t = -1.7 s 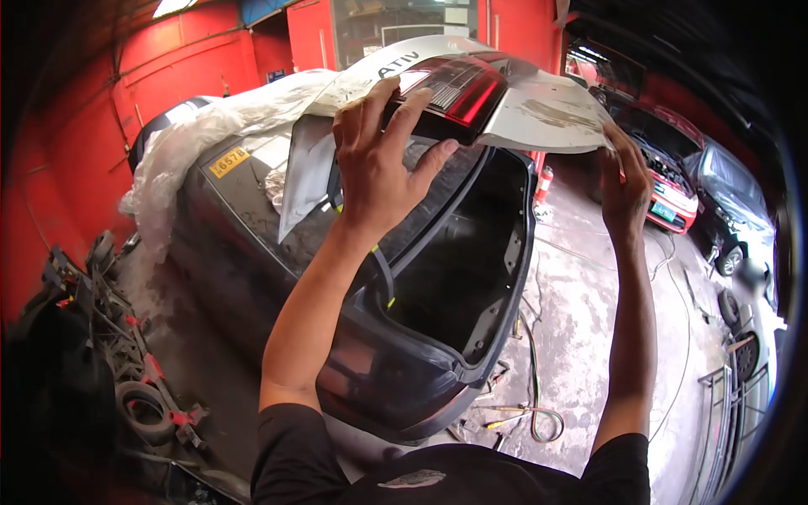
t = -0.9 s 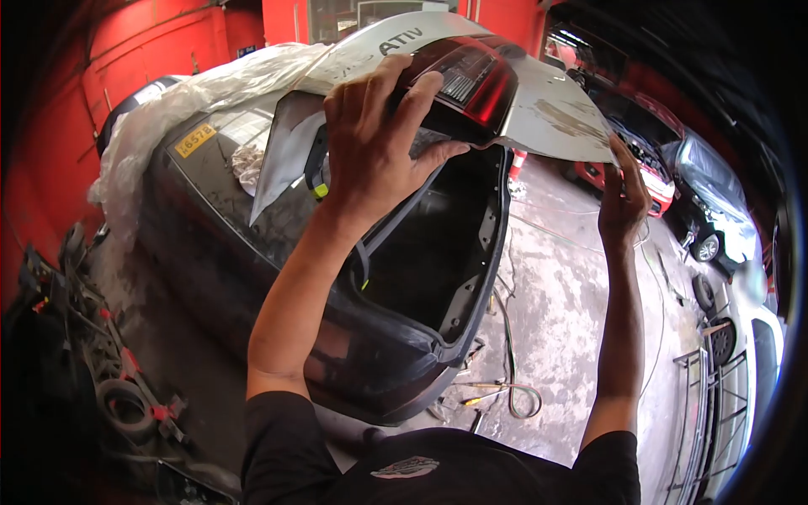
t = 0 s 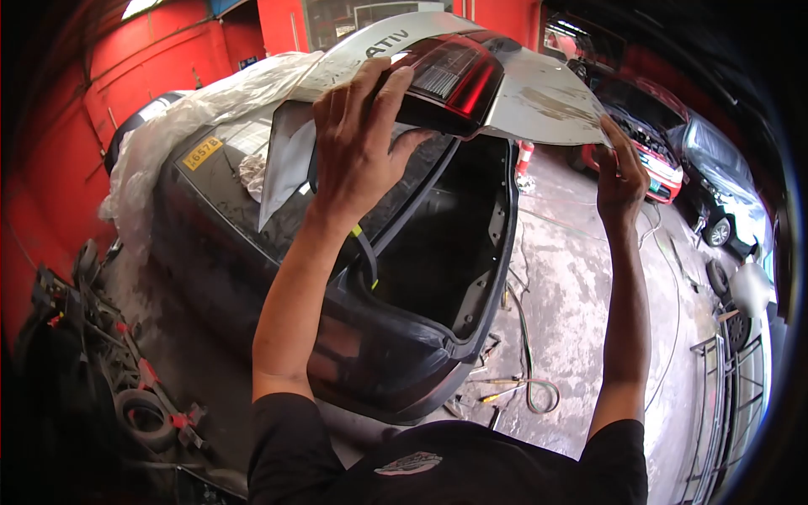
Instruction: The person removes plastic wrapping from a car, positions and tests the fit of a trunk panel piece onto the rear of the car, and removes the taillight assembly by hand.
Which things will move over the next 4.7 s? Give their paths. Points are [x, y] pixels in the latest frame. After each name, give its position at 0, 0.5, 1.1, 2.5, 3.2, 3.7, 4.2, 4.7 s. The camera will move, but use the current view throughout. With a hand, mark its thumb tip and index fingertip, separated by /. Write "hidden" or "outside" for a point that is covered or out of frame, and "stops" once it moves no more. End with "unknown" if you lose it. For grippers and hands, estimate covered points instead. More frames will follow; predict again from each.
white trunk lid with taillight: [473, 78] [476, 78] [471, 80] [402, 42] [405, 40] [413, 41] hidden hidden
left hand: [425, 133]/[408, 74] [404, 123]/[399, 68] [420, 127]/[406, 66] [392, 64]/[365, 20] [376, 62]/[355, 23] [376, 58]/[363, 29] unknown
right hand: [607, 150]/[605, 120] [603, 146]/[606, 118] [601, 143]/[606, 118] [551, 39]/[551, 24] [547, 35]/[548, 21] [552, 44]/[554, 25] unknown

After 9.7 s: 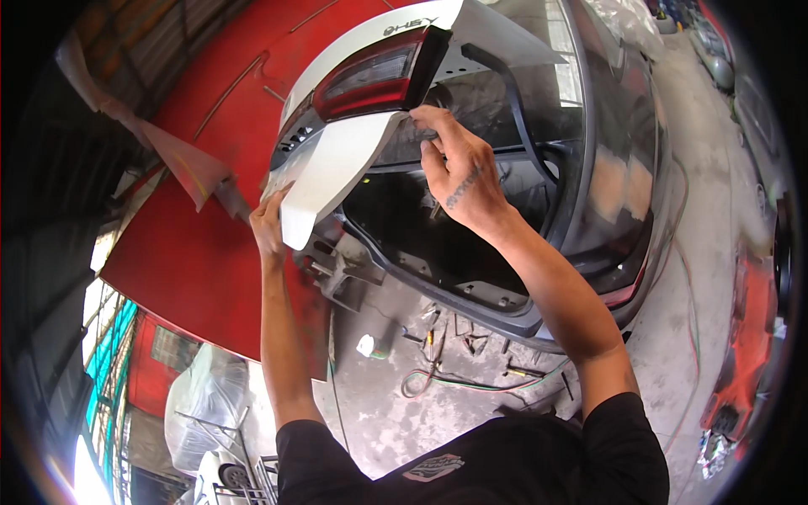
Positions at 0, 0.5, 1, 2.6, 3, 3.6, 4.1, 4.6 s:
white trunk lid with taillight: [336, 124] [342, 126] [335, 125] hidden [286, 191] [263, 204] [259, 204] [266, 194]
right hand: [428, 145]/[419, 113] [433, 152]/[419, 113] [444, 164]/[436, 129] unknown

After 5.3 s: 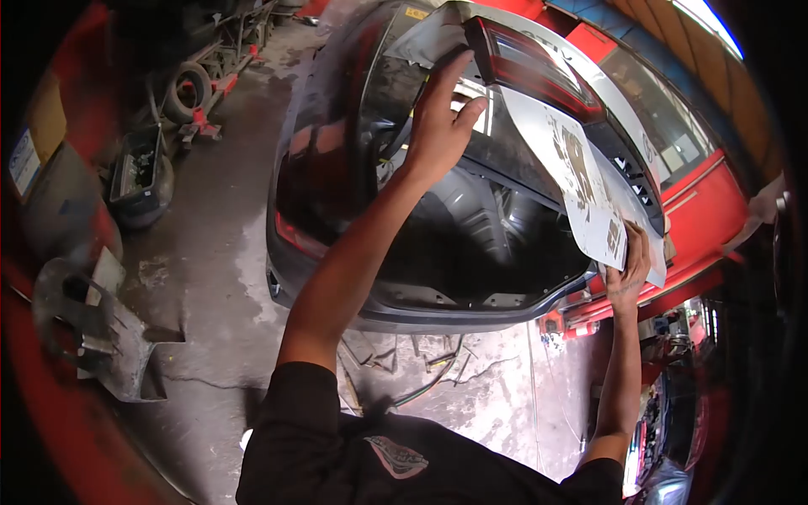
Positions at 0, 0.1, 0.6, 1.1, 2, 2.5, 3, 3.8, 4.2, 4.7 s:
white trunk lid with taillight: [581, 139] [579, 133] [567, 123] [567, 120] [589, 142] [602, 158] [607, 163] [614, 187] [578, 156] [577, 138]
left hand: [482, 102]/[473, 63] [485, 98]/[485, 54] [490, 92]/[505, 55] [490, 90]/[507, 56] [486, 93]/[507, 53] [494, 92]/[511, 54] [428, 161]/[427, 133] [377, 240]/[385, 225] [455, 122]/[477, 97] [493, 96]/[545, 77]
right hand: [604, 254]/[625, 221] [605, 255]/[624, 221] [605, 255]/[624, 222] [608, 255]/[627, 222] [608, 254]/[625, 219] [609, 252]/[626, 220] [606, 249]/[627, 219] [604, 250]/[631, 227] [609, 244]/[632, 233] [598, 256]/[635, 241]

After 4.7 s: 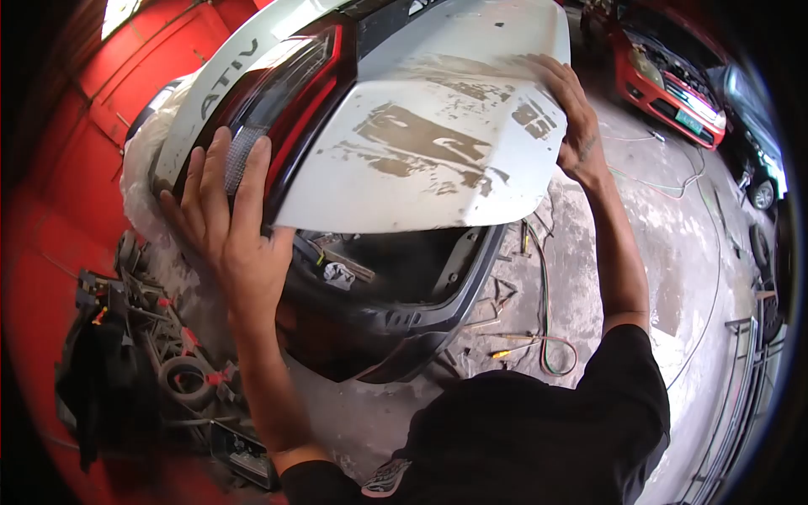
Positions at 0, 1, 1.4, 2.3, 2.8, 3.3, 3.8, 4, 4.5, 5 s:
white trunk lid with taillight: [372, 101] [306, 102] [302, 110] [237, 132] [196, 99] [156, 98] [160, 91] [163, 86] [145, 98] [153, 87]
left hand: [284, 202]/[269, 137] [299, 200]/[253, 158] [303, 196]/[253, 157] [252, 198]/[189, 163] [191, 164]/[158, 130] [149, 126]/[132, 102] [155, 120]/[129, 97] [165, 111]/[130, 92] [159, 114]/[124, 93] [157, 113]/[123, 96]
right hand: [532, 132]/[535, 67] [531, 218]/[528, 153] [495, 203]/[517, 137] [397, 168]/[370, 124] [312, 94]/[303, 45] [193, 47]/[222, 9] [190, 17]/outside [190, 13]/outside [182, 13]/[193, 0] outside

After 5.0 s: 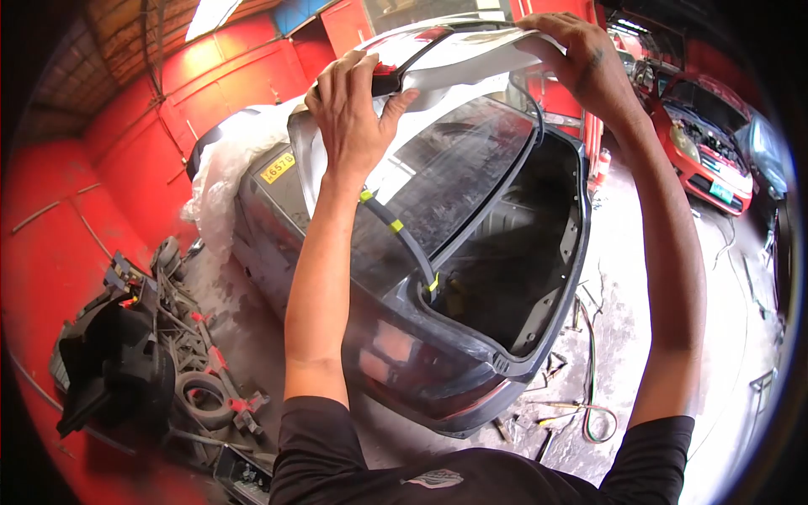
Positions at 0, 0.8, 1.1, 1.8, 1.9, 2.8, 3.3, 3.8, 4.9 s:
white trunk lid with taillight: [429, 69] [439, 61] [469, 71] [518, 119] [519, 120] [558, 186] [599, 201] [615, 214] [568, 251]
left hand: [422, 94]/[376, 58] [428, 98]/[385, 62] [458, 119]/[417, 77] [358, 352]/[419, 347] [270, 421]/[354, 463] [302, 448]/[367, 499] [510, 225]/[505, 203] [514, 243]/[508, 230] [532, 308]/[532, 292]
right hand: [529, 42]/[524, 24] [553, 63]/[557, 32] [583, 98]/[591, 64] [632, 191]/[640, 158] [633, 198]/[642, 165] [636, 294]/[644, 266] [628, 314]/[639, 293] [617, 342]/[630, 323] [569, 377]/[576, 355]

